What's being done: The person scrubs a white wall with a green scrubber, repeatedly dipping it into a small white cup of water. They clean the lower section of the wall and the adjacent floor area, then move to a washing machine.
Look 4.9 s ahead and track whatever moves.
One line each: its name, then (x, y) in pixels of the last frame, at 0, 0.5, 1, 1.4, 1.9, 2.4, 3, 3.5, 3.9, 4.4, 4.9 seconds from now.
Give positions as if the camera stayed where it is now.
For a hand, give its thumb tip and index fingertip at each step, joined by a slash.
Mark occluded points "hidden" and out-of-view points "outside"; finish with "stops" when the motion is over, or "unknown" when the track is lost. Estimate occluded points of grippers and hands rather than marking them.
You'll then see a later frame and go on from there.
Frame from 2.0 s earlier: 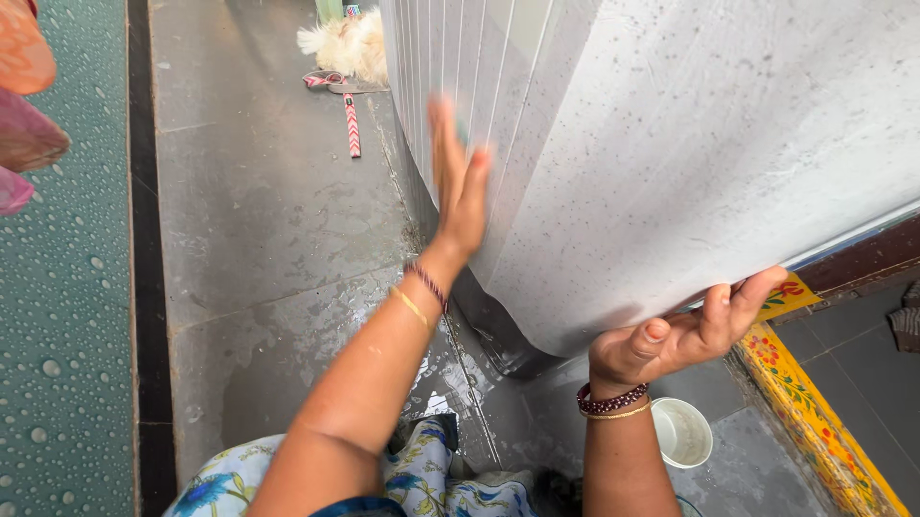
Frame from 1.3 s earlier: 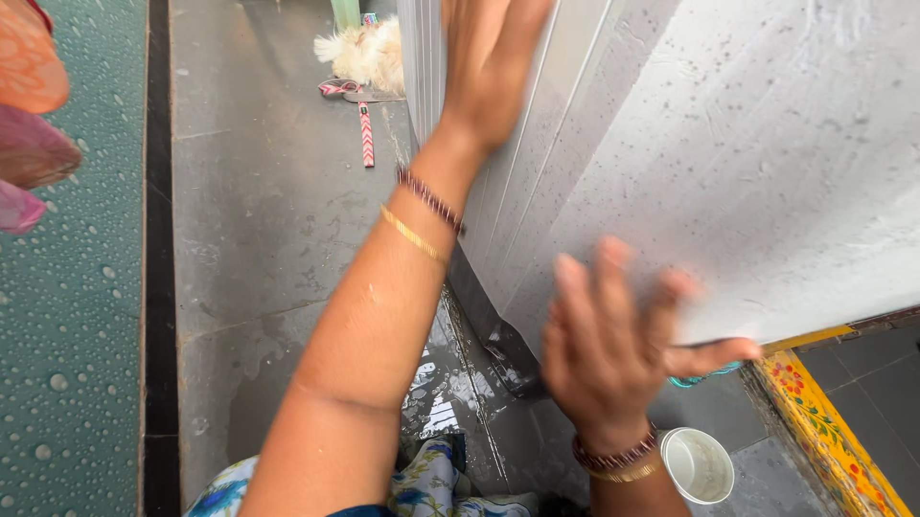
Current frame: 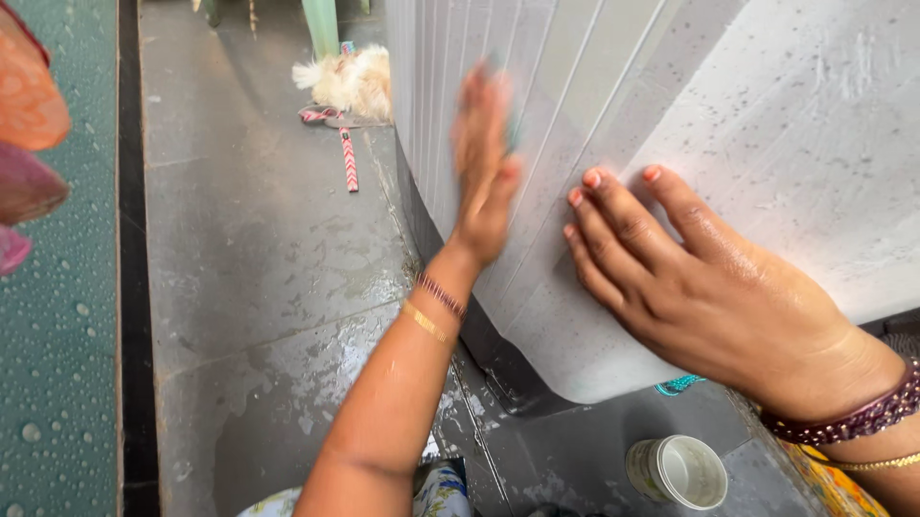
green scrubber pad: (506, 112) (509, 66) (493, 159) (483, 215) (474, 271) (516, 204) (440, 268) (470, 247) (506, 213) (490, 183) (495, 255)
left hand: (507, 174)/(491, 105) (488, 139)/(478, 79) (476, 238)/(442, 199) (456, 246)/(434, 222) (502, 303)/(457, 260) (546, 286)/(496, 209) (451, 273)/(433, 257) (491, 269)/(467, 222) (512, 243)/(496, 198) (511, 207)/(484, 157) (535, 311)/(496, 241)
right hand: (628, 283)/(575, 213) (603, 267)/(552, 181) (576, 252)/(545, 137) (573, 246)/(548, 142) (597, 217)/(577, 132) (582, 219)/(567, 143) (577, 215)/(574, 153) (590, 217)/(592, 159) (596, 212)/(599, 161) (579, 213)/(583, 162) (582, 286)/(579, 250)

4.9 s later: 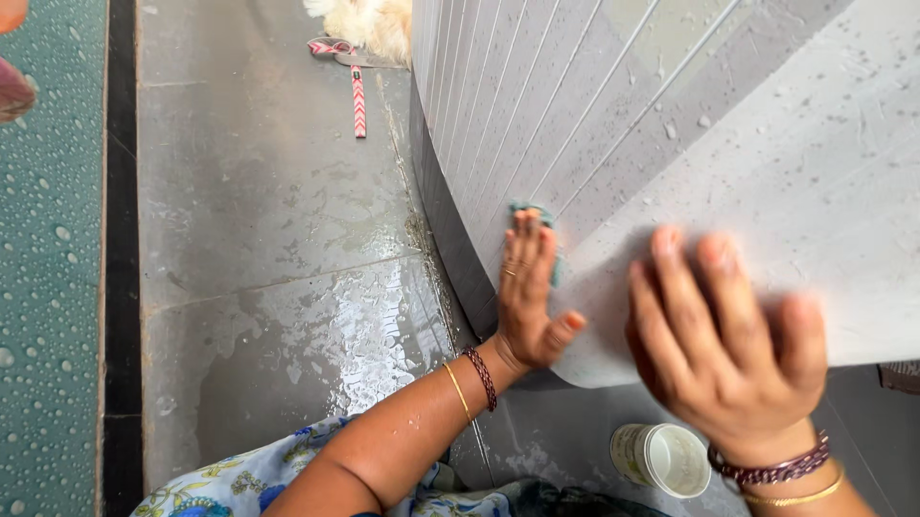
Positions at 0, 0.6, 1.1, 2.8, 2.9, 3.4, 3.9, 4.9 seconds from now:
green scrubber pad: (540, 237) (532, 272) (585, 200) hidden (699, 32) (461, 245) (505, 238) (490, 280)
left hand: (576, 305)/(543, 220) (558, 326)/(544, 274) (585, 270)/(593, 203) (796, 80)/outside (724, 133)/outside (498, 277)/(465, 241) (532, 272)/(489, 220) (521, 300)/(481, 272)
right hand: (643, 291)/(649, 250) (652, 299)/(654, 248) (646, 310)/(647, 258) (660, 311)/(657, 280) (659, 314)/(658, 283) (659, 326)/(658, 283) (651, 312)/(640, 276) (644, 315)/(649, 265)

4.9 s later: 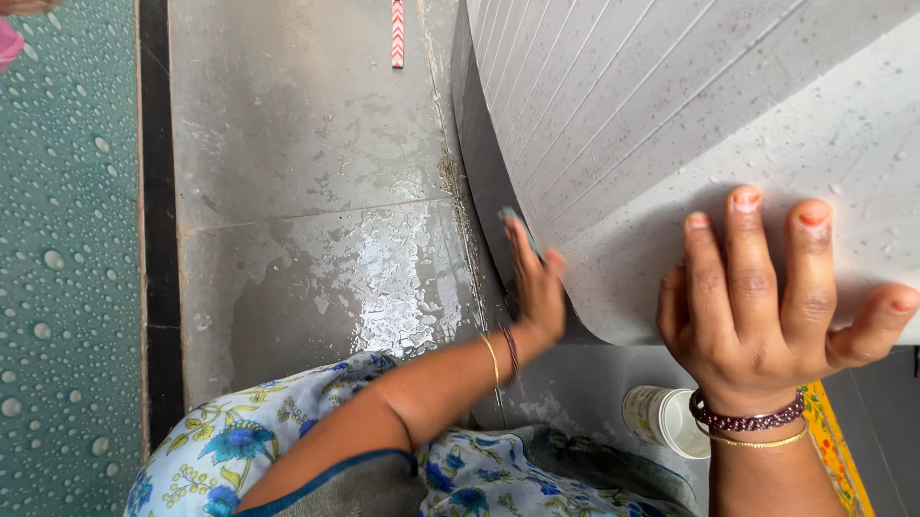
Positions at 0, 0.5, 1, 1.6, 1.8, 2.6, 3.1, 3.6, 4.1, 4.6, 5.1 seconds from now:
green scrubber pad: (522, 233) (489, 187) (492, 230) (488, 224) (487, 164) (534, 102) (540, 281) (524, 315) (519, 286) (531, 268) (505, 263)
left hand: (552, 255)/(512, 224) (483, 186)/(484, 173) (479, 209)/(486, 214) (472, 204)/(478, 208) (473, 162)/(477, 154) (538, 145)/(520, 95) (562, 351)/(556, 296) (604, 370)/(534, 313) (592, 352)/(530, 283) (602, 338)/(536, 269) (546, 301)/(499, 251)
right hand: (699, 264)/(711, 214) (685, 263)/(696, 212) (676, 260)/(690, 211) (671, 267)/(686, 217) (671, 268)/(689, 221) (665, 268)/(661, 235) (671, 258)/(660, 230) stops

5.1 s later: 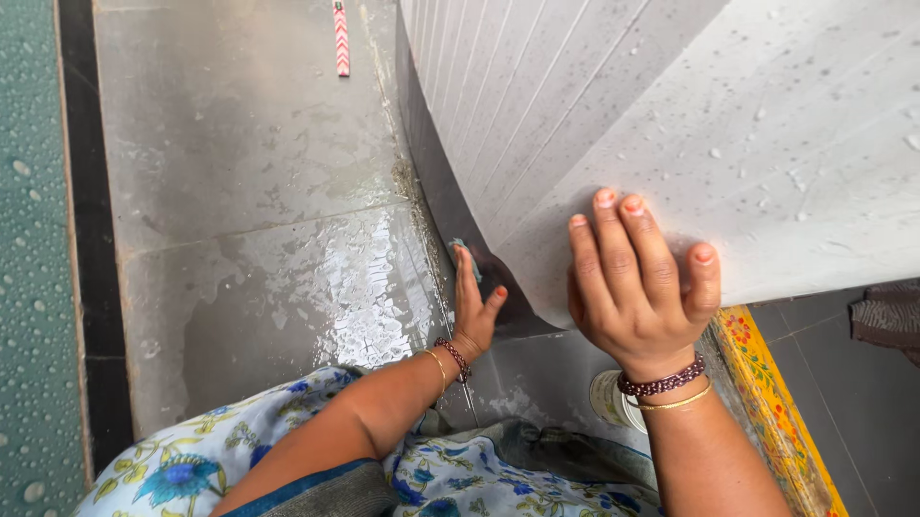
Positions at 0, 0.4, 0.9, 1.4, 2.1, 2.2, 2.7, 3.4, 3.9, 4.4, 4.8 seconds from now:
green scrubber pad: (466, 258) (535, 121) (468, 177) (732, 85) outside outside (502, 145) (497, 149) (493, 152) (441, 177) (517, 133)
left hand: (506, 291)/(460, 247) (552, 243)/(520, 126) (523, 247)/(480, 175) (655, 293)/(706, 142) outside (906, 145)/outside (533, 219)/(497, 135) (458, 195)/(440, 187) (526, 208)/(488, 129) (473, 181)/(442, 166) (543, 208)/(501, 128)
right hand: (593, 240)/(583, 211) (589, 245)/(588, 214) (601, 250)/(595, 219) (592, 266)/(597, 233) (583, 271)/(577, 248) (584, 272)/(576, 248) (578, 266)/(573, 241) (582, 269)/(572, 244) (593, 271)/(581, 246) stops

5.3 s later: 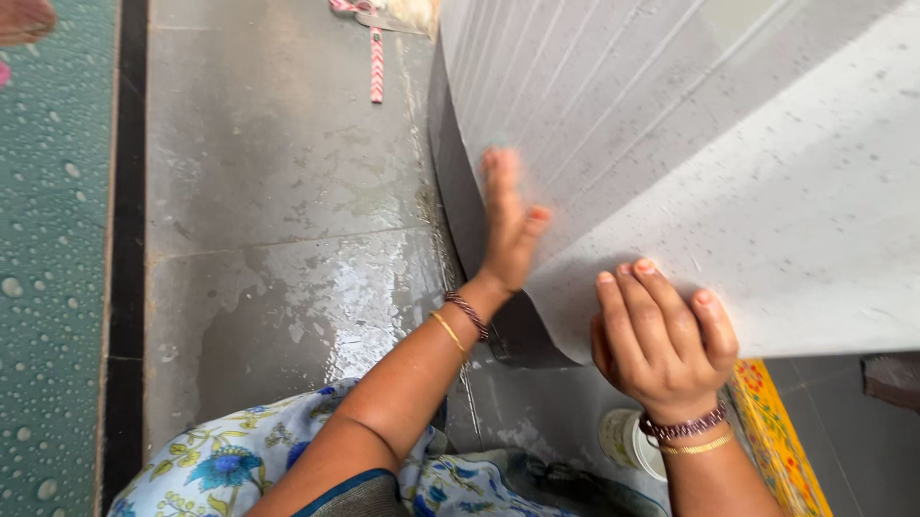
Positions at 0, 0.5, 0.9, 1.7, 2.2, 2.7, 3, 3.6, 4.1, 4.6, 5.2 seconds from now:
green scrubber pad: (525, 173) (505, 176) (493, 183) (473, 193) (531, 243) (523, 95) (509, 80) (542, 83) (506, 124) (498, 100) hidden
left hand: (540, 212)/(503, 154) (525, 211)/(492, 161) (554, 196)/(512, 132) (496, 196)/(476, 184) (541, 255)/(521, 223) (554, 146)/(520, 75) (531, 100)/(495, 46) (583, 169)/(521, 87) (522, 152)/(495, 108) (503, 129)/(490, 92) (460, 162)/(457, 153)
right hand: (617, 300)/(608, 275) (619, 301)/(607, 277) (616, 299)/(606, 274) (620, 290)/(614, 277) (585, 306)/(579, 276) (489, 314)/(499, 291) (489, 315)/(497, 295) (490, 330)/(503, 326) (463, 366)/(470, 340) (455, 370)/(459, 354) (467, 325)/(467, 297)

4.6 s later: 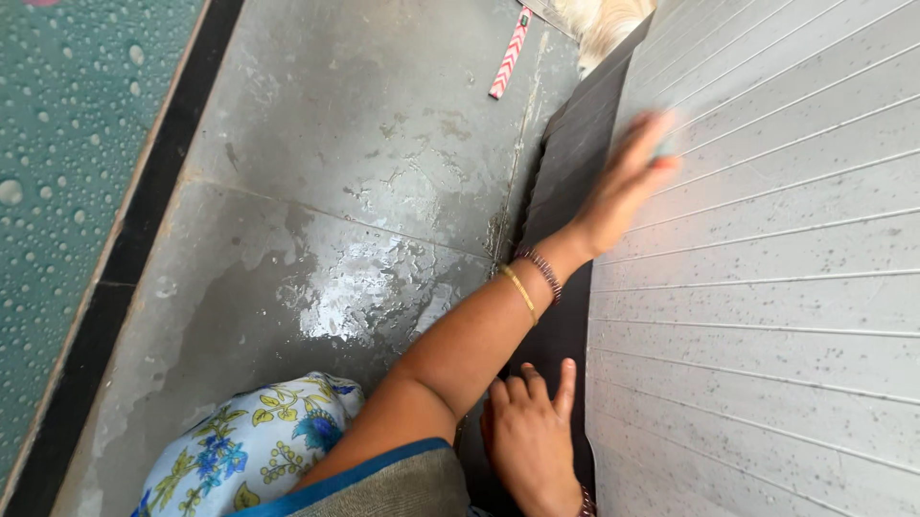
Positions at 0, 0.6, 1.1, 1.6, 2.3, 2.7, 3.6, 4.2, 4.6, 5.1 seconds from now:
green scrubber pad: (666, 139) hidden hidden (753, 104) (739, 99) (584, 139) (538, 186) (587, 136) (626, 106) hidden
left hand: (658, 174)/(658, 125) (569, 177)/(560, 163) (580, 169)/(572, 152) (718, 179)/(721, 94) (738, 137)/(736, 62) (606, 157)/(582, 132) (563, 189)/(544, 174) (597, 165)/(587, 125) (623, 119)/(631, 76) (586, 135)/(578, 112)
right hand: (490, 402)/(498, 385) (509, 352)/(520, 322) (498, 321)/(517, 290) (484, 316)/(506, 281) (508, 342)/(514, 305) (510, 334)/(520, 309) (547, 326)/(559, 302) (539, 316)/(547, 298) (537, 318)/(544, 296) (530, 321)/(539, 301)

